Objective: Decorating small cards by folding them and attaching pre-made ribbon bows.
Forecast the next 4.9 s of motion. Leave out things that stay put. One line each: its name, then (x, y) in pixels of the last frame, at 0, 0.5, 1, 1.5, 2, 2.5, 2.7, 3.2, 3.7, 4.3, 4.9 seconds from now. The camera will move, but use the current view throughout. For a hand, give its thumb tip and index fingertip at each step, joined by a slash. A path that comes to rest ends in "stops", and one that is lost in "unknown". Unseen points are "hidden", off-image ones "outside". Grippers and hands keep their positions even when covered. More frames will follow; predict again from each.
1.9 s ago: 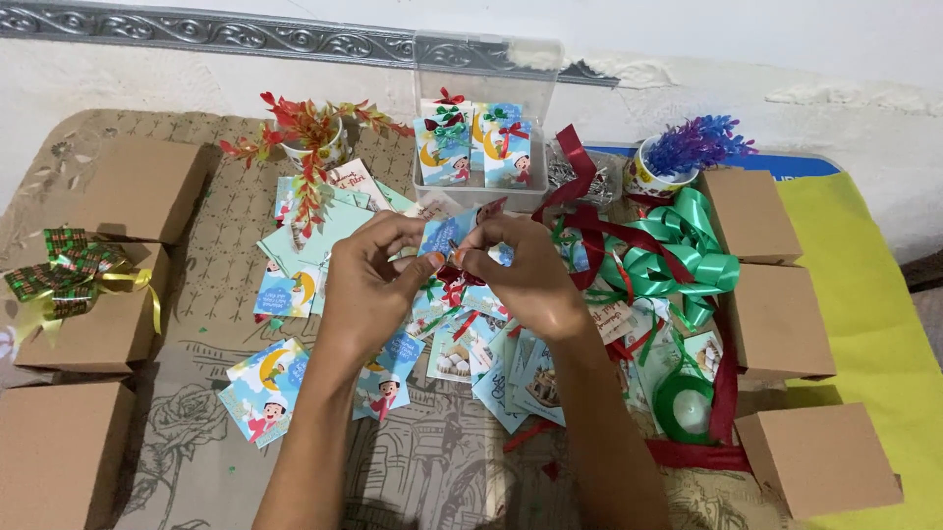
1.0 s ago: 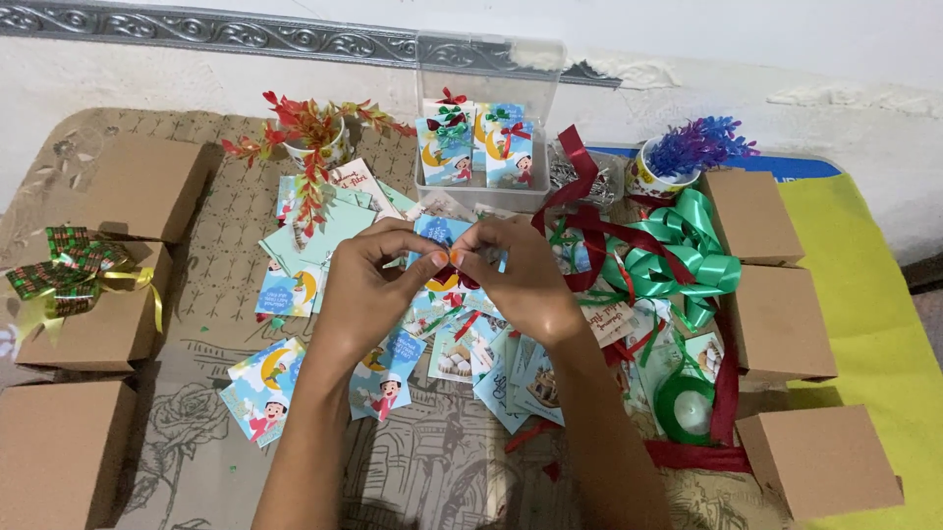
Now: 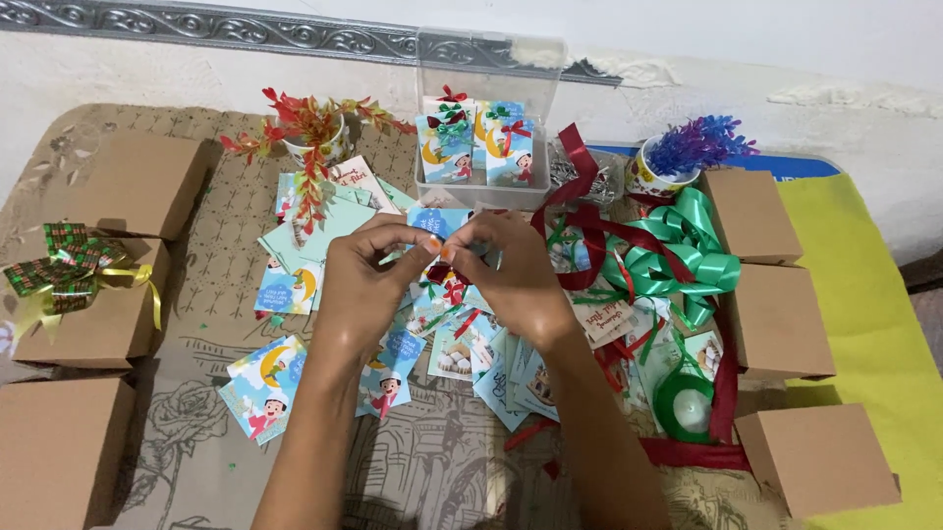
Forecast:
blue illustrated card with dark red bow: (441, 236) (447, 230) (448, 234) (449, 235) (460, 238) (448, 266) (440, 261) (447, 260) (446, 261) (449, 255) (453, 260)
left hand: (437, 245)/(438, 242) (423, 253)/(414, 201) (443, 254)/(440, 225) (445, 256)/(441, 225) (445, 266)/(453, 234) (435, 264)/(454, 248) (426, 255)/(443, 248) (431, 266)/(446, 249) (432, 263)/(442, 250) (435, 256)/(451, 247) (445, 261)/(459, 247)
right hand: (454, 246)/(447, 259) (465, 248)/(462, 263) (458, 255)/(456, 259) (459, 259)/(456, 260) (468, 252)/(461, 261) (460, 261)/(461, 273) (452, 262)/(451, 272) (457, 262)/(452, 265) (454, 262)/(450, 272) (467, 255)/(458, 267) (473, 253)/(465, 259)

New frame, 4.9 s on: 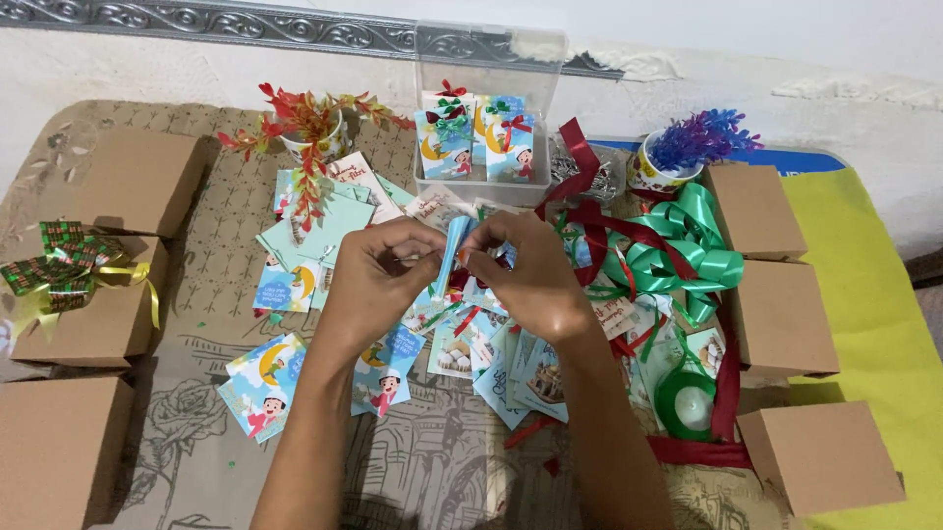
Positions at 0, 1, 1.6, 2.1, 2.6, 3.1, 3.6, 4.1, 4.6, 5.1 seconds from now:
blue illustrated card with dark red bow: (451, 256) (451, 254) (457, 255) (449, 259) (453, 274) (456, 272) (452, 277) (444, 269) (448, 261) (443, 259)
left hand: (442, 258)/(456, 243) (436, 255)/(453, 241) (450, 261)/(458, 246) (429, 253)/(446, 239) (428, 244)/(452, 226) (428, 250)/(442, 236) (422, 251)/(442, 230) (430, 242)/(438, 222) (404, 238)/(433, 222) (438, 238)/(442, 215)
right hand: (471, 249)/(463, 256) (470, 248)/(464, 256) (470, 249)/(467, 245) (457, 263)/(461, 239) (463, 255)/(459, 240) (468, 248)/(461, 229) (459, 248)/(440, 240) (462, 226)/(450, 228) (457, 218)/(450, 219) (454, 222)/(468, 188)

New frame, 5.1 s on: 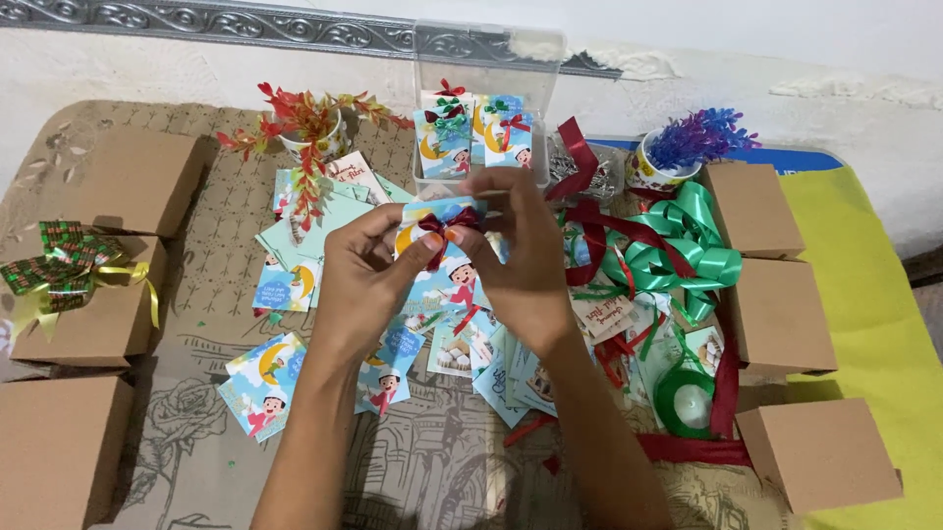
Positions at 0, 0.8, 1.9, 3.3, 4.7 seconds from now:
left hand: (439, 237)/(443, 214) (438, 239)/(435, 215) (434, 232)/(435, 216) (418, 213)/(419, 209) (408, 216)/(411, 202)
right hand: (454, 221)/(468, 187) (457, 235)/(470, 190) (465, 224)/(444, 196) (415, 235)/(426, 209) (435, 216)/(435, 200)

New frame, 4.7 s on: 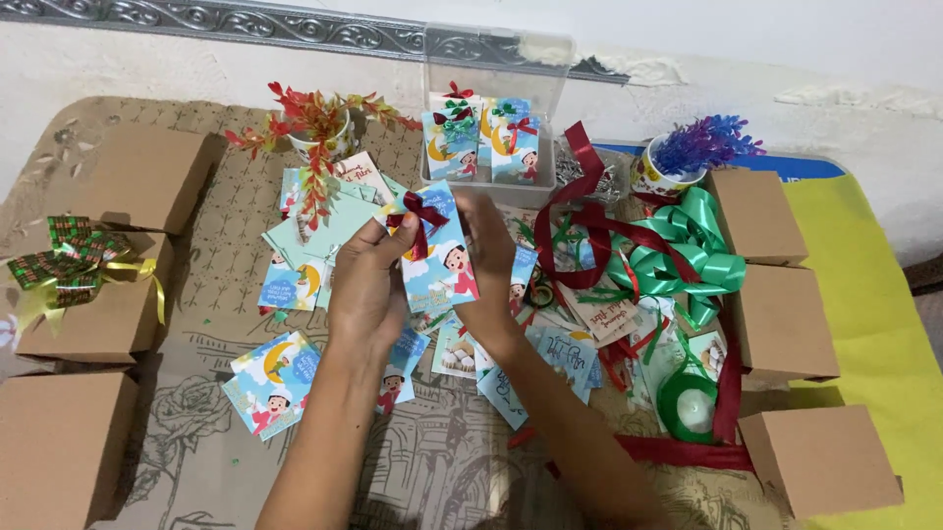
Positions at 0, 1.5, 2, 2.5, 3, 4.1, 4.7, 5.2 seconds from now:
blue illustrated card with dark red bow: (436, 250) (427, 243) (434, 254) (438, 245) (449, 244) (451, 251) (454, 258) (452, 259)
right hand: (442, 217)/(442, 200) (426, 217)/(420, 200) (444, 233)/(428, 228) (486, 195)/(463, 173) (485, 200)/(476, 195) (473, 215)/(468, 186) (467, 220)/(460, 201) (462, 223)/(457, 202)

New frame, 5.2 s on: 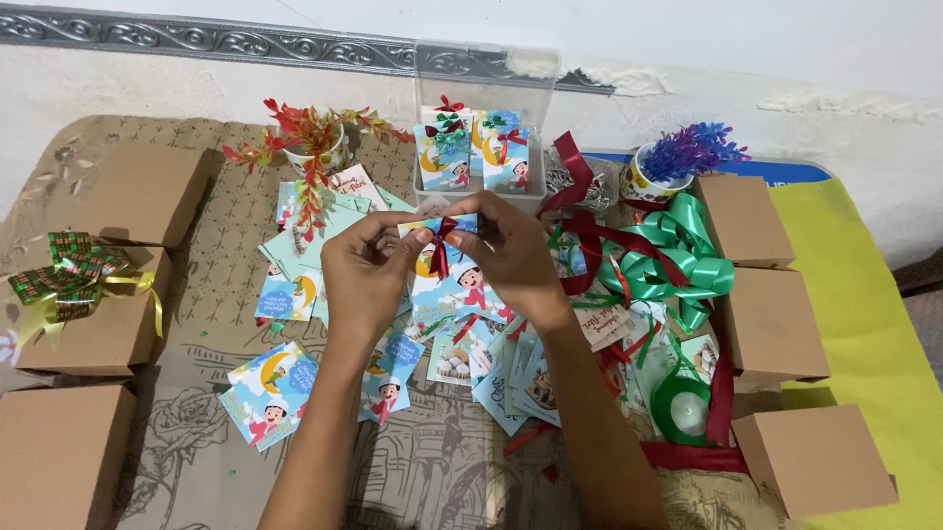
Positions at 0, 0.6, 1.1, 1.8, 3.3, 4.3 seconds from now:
blue illustrated card with dark red bow: (445, 266) (436, 269) (438, 268) (430, 262) (519, 150) (507, 151)
left hand: (422, 233)/(419, 218) (424, 230)/(419, 219) (429, 242)/(423, 211) (424, 237)/(414, 203) (364, 223)/(365, 196) (375, 230)/(385, 209)
right hand: (455, 231)/(449, 211) (439, 245)/(437, 203) (443, 239)/(442, 211) (457, 230)/(448, 228) (538, 155)/(541, 164) (519, 165)/(530, 166)

